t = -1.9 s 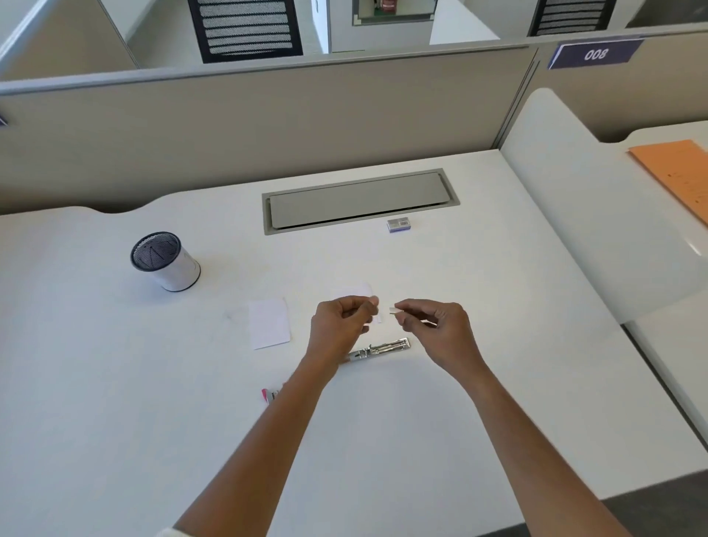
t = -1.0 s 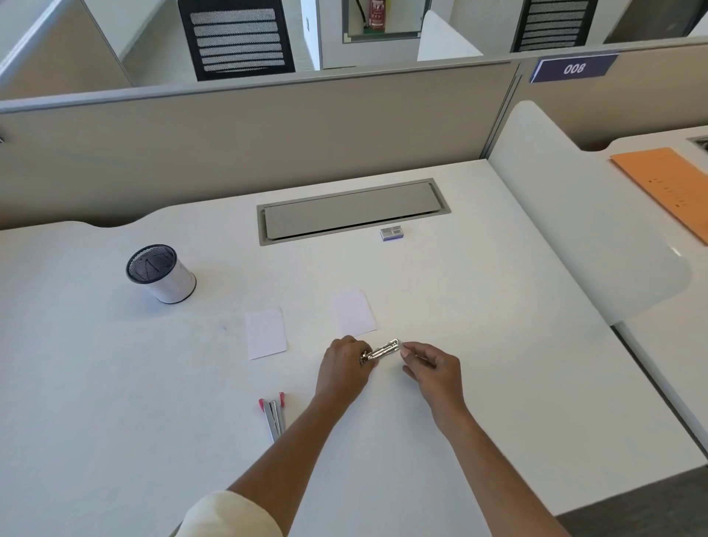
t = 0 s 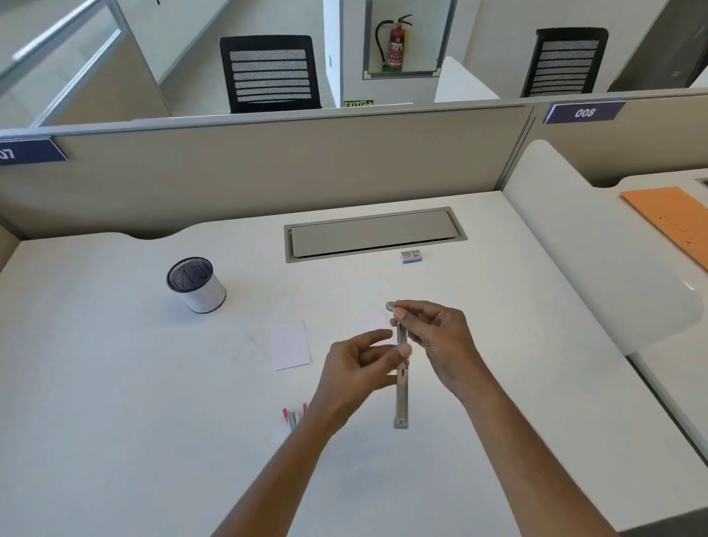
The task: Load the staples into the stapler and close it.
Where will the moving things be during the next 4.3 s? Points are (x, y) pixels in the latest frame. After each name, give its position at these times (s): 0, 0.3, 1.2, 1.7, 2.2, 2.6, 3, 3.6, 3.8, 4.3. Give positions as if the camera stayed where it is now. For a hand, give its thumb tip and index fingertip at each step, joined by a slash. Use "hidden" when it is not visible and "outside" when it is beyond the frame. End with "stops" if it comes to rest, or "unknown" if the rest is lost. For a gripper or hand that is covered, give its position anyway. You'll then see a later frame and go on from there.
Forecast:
silver metal stapler: (402, 374) (409, 371) (393, 350) (391, 353) (379, 327) (383, 330) (408, 374) (420, 381) (423, 383) (426, 385)
strip of staples: (391, 306) (373, 303) (388, 321) (386, 321) (386, 326) hidden hidden hidden hidden hidden
left hand: (406, 345)/(395, 335) (385, 331)/(404, 333) (381, 327)/(393, 321) (380, 329)/(391, 323) (384, 330)/(396, 324) (388, 338)/(401, 330) (395, 346)/(408, 341) (407, 351)/(419, 346) (408, 352)/(423, 348) (411, 354)/(426, 350)
right hand: (397, 314)/(391, 305) (379, 308)/(372, 302) (397, 319)/(391, 319) (393, 320)/(389, 318) (394, 327)/(387, 326) (395, 332)/(391, 324) (410, 335)/(399, 346) (408, 339)/(407, 339) (407, 344)/(406, 338) (407, 324)/(404, 342)

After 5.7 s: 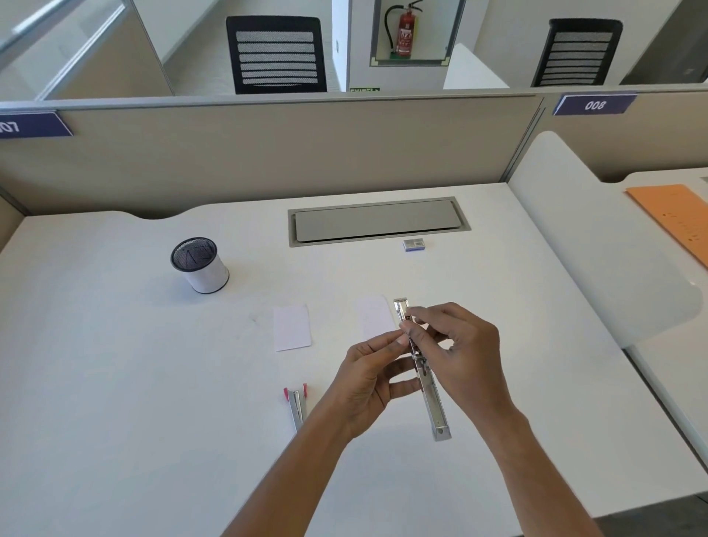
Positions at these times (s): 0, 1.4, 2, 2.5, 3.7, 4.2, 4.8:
silver metal stapler: (423, 369) (416, 343) (425, 346) (427, 349) (417, 340) (420, 341) (414, 345)
left hand: (411, 340)/(424, 334) (402, 332)/(413, 317) (432, 356)/(434, 333) (433, 359)/(437, 336) (428, 354)/(430, 332) (426, 349)/(429, 332) (394, 333)/(394, 334)
right hand: (408, 324)/(407, 312) (419, 334)/(428, 314) (428, 308)/(406, 316) (432, 307)/(400, 325) (423, 305)/(393, 326) (413, 315)/(401, 319) (396, 339)/(410, 356)

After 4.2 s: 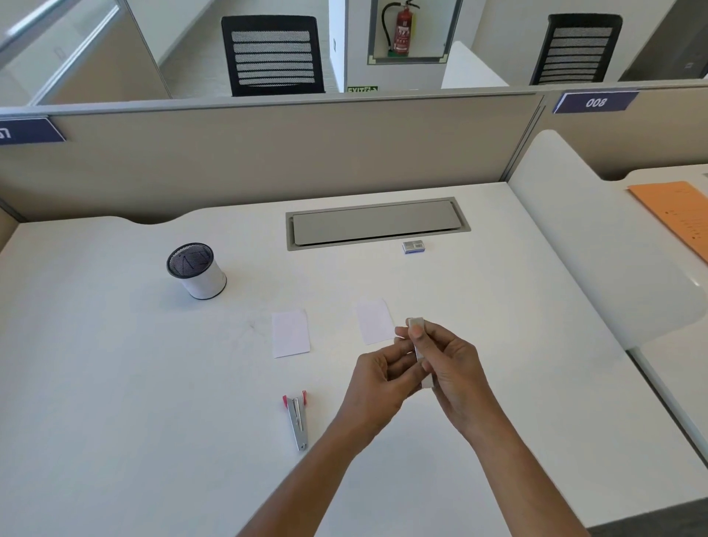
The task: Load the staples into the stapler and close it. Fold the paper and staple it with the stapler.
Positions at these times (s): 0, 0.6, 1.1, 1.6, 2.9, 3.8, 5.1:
silver metal stapler: (420, 350) (414, 352) (399, 370) (397, 375) (397, 388) stops
small white paper: (374, 321) (374, 321) (374, 321) (374, 321) (372, 306) (382, 282) (388, 298)
left hand: (426, 358)/(429, 340) (394, 340)/(394, 341) (384, 358)/(389, 364) (380, 364)/(383, 379) (361, 324)/(346, 314) (359, 314)/(369, 273) (377, 293)/(380, 290)
right hand: (413, 324)/(401, 327) (396, 346)/(411, 363) (387, 362)/(405, 383) (388, 372)/(400, 387) (378, 322)/(390, 322) (388, 292)/(386, 296) (406, 303)/(398, 297)

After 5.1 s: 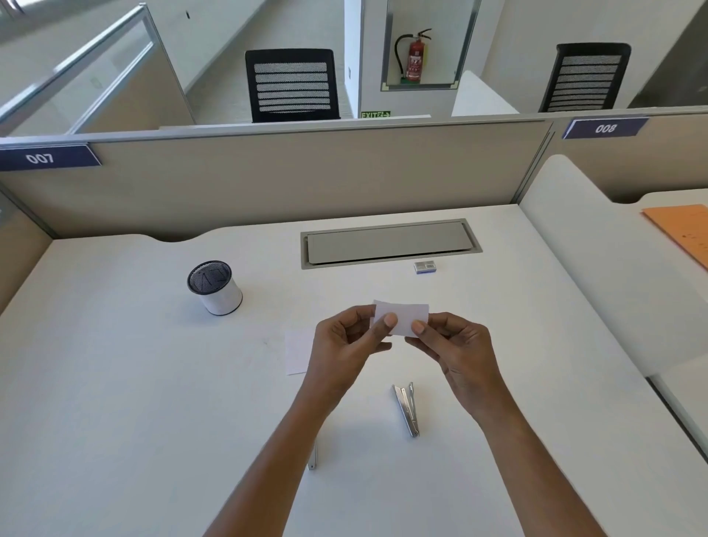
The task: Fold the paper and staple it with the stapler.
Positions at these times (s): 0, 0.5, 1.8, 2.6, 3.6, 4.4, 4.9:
small white paper: (400, 319) (402, 332) (413, 354) (416, 356) (416, 351) (414, 335) (406, 332)
left hand: (390, 313)/(393, 310) (392, 324)/(389, 319) (395, 339)/(401, 336) (397, 348)/(401, 335) (403, 365)/(403, 343) (402, 350)/(399, 331) (393, 346)/(393, 327)
right hand: (417, 324)/(410, 317) (414, 327)/(413, 329) (422, 337)/(420, 331) (421, 336)/(420, 334) (422, 332)/(421, 327) (404, 356)/(421, 324) (424, 353)/(438, 333)

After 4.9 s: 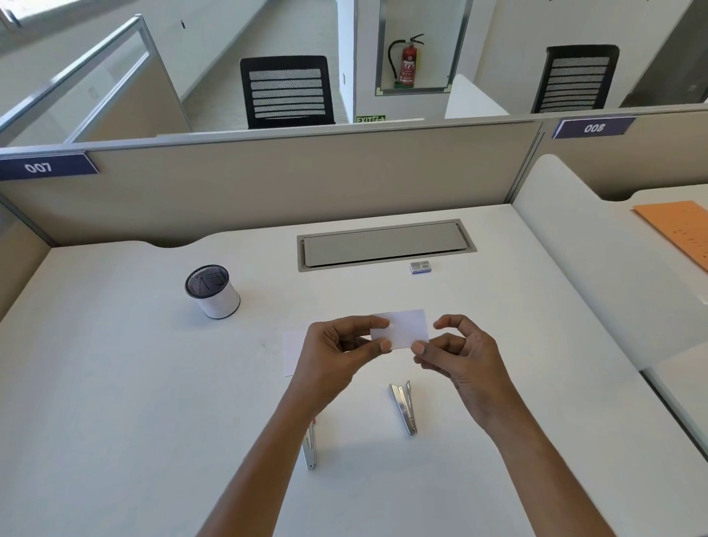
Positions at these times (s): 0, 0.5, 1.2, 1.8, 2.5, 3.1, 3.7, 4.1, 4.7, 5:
silver metal stapler: (405, 407) (405, 407) (404, 407) (402, 395) (416, 351) (403, 359) (403, 360) (404, 357) (406, 352) (404, 347)
small white paper: (399, 329) (401, 324) (388, 319) (383, 321) (380, 305) (393, 318) (395, 319) (395, 318) (395, 315) (393, 311)
left hand: (387, 343)/(386, 324) (386, 343)/(381, 336) (374, 340)/(370, 328) (367, 338)/(362, 320) (366, 324)/(360, 304) (379, 335)/(374, 313) (380, 338)/(376, 315) (380, 336)/(377, 313) (380, 332)/(378, 308) (379, 329)/(376, 306)
right hand: (417, 348)/(431, 329) (424, 339)/(438, 332) (396, 389)/(414, 378) (397, 388)/(408, 398) (415, 329)/(402, 321) (397, 319)/(386, 329) (391, 319)/(379, 323) (392, 318)/(382, 323) (395, 313)/(385, 320) (392, 310)/(383, 316)

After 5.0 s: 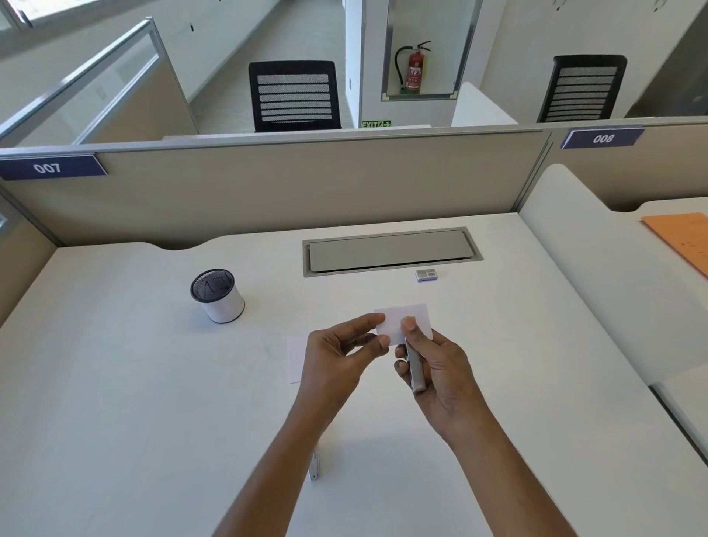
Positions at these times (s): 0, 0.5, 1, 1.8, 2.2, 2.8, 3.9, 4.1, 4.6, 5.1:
silver metal stapler: (415, 361) (411, 354) (409, 349) (414, 345) (430, 366) (423, 412) (427, 446) stops
small white paper: (403, 322) (402, 319) (400, 314) (391, 310) (381, 310) (387, 326) (383, 334) (385, 335) (386, 332) (384, 317)
left hand: (388, 340)/(385, 317) (387, 336)/(385, 314) (391, 316)/(383, 304) (375, 311)/(380, 310) (372, 319)/(368, 303) (384, 330)/(383, 323) (382, 336)/(380, 327) (382, 338)/(386, 331) (377, 334)/(382, 328) (375, 319)/(381, 312)
right hand: (401, 322)/(392, 327) (397, 317)/(389, 321) (398, 309)/(385, 315) (413, 314)/(400, 315) (416, 349)/(420, 343) (413, 407)/(430, 427) (403, 327)/(387, 335) (396, 336)/(386, 335) (391, 331)/(381, 329) (390, 314)/(379, 317)

